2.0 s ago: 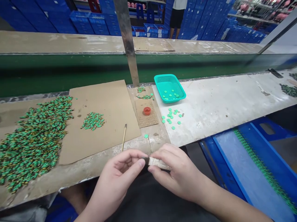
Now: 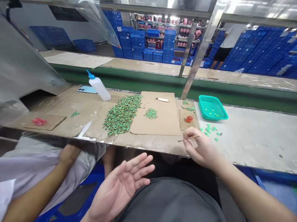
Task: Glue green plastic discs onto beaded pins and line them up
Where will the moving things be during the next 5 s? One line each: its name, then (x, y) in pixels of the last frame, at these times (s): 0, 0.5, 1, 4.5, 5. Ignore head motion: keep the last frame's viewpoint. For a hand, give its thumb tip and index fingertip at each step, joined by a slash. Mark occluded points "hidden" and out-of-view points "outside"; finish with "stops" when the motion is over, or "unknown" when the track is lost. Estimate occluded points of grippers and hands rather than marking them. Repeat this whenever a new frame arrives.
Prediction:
thin wooden glue applicator stick: (189, 138) (213, 180) (236, 190) (203, 111) (203, 110)
left hand: (125, 161)/(144, 155) (152, 166)/(144, 171) (148, 165)/(135, 174) unknown
right hand: (184, 140)/(182, 142) (210, 181)/(219, 193) (225, 185)/(235, 201) (191, 110)/(194, 115) (190, 110)/(193, 115)

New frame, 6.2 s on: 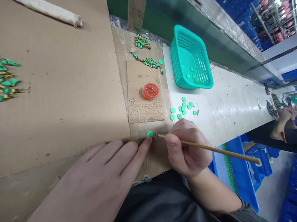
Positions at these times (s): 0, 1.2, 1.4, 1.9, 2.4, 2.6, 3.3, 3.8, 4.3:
thin wooden glue applicator stick: (202, 147) (208, 86) (209, 72) (187, 73) (208, 76) (191, 72) (230, 115) (199, 143) (196, 142)
left hand: (123, 169)/(148, 141) (127, 167)/(149, 139) (124, 168)/(149, 140) (125, 168)/(150, 140) (134, 173)/(147, 152) (127, 167)/(149, 145) (122, 165)/(149, 140) (124, 167)/(147, 142) (124, 167)/(149, 141)

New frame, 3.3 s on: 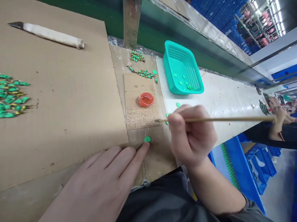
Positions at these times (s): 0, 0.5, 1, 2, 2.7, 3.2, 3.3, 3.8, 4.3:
thin wooden glue applicator stick: (209, 120) (189, 145) (187, 144) (164, 149) (180, 157) (182, 158) (183, 155) (197, 136) (196, 136)
green and gold beaded pin: hidden hidden hidden hidden (132, 174) (144, 162) (147, 155) (154, 150) (153, 150)
left hand: (122, 171)/(147, 145) (124, 173)/(145, 147) (124, 173)/(147, 147) (133, 166)/(150, 147) (143, 190)/(121, 163) (145, 161)/(131, 161) (144, 156)/(137, 158) (153, 148)/(149, 153) (151, 149)/(149, 152)
right hand: (170, 116)/(170, 129) (161, 140)/(165, 155) (159, 141)/(163, 155) (153, 145)/(146, 147) (175, 151)/(168, 149) (176, 149)/(168, 146) (180, 148)/(170, 142) (189, 144)/(198, 135) (189, 143)/(196, 135)

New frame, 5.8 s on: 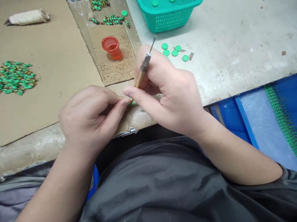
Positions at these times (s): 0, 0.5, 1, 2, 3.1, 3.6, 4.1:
thin wooden glue applicator stick: (142, 74) (132, 82) (139, 68) (126, 63) (178, 78) (174, 80) (172, 81)
green plastic disc: (133, 103) (133, 103) (133, 103) (129, 104) (98, 134) hidden (127, 109)
green and gold beaded pin: hidden hidden (120, 99) (119, 101) hidden hidden (103, 110)
left hand: (127, 99)/(123, 105) (123, 101)/(123, 107) (115, 97)/(121, 99) (124, 104)/(124, 104) unknown
right hand: (123, 88)/(119, 74) (123, 89)/(107, 79) (129, 90)/(135, 97) (116, 94)/(125, 102) (147, 94)/(149, 103) stops

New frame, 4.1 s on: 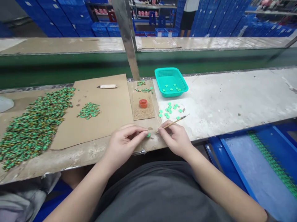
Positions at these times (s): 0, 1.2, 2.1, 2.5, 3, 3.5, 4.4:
thin wooden glue applicator stick: (173, 123) (165, 123) (157, 127) (210, 135) (226, 138) (228, 123) (170, 89)
green plastic disc: (148, 135) (151, 137) hidden hidden hidden (200, 103) (200, 103)
green and gold beaded pin: (147, 133) (150, 136) hidden hidden hidden (202, 100) (202, 100)
left hand: (147, 132)/(147, 135) (148, 137)/(149, 137) (147, 137)/(148, 137) (151, 137)/(149, 137) (211, 101)/(204, 100) (184, 112)/(179, 109) (138, 130)/(141, 129)
right hand: (159, 128)/(159, 134) (149, 134)/(152, 140) (149, 136)/(151, 141) (189, 137)/(188, 142) (210, 136)/(206, 140) (217, 127)/(207, 126) (162, 85)/(164, 93)

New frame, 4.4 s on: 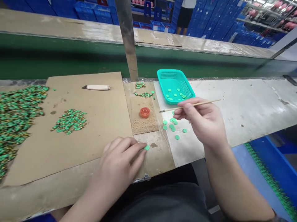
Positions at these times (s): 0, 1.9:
thin wooden glue applicator stick: (190, 105) (160, 96)
left hand: (142, 149)/(144, 147) (141, 160)/(148, 155)
right hand: (182, 101)/(179, 107) (142, 103)/(147, 111)

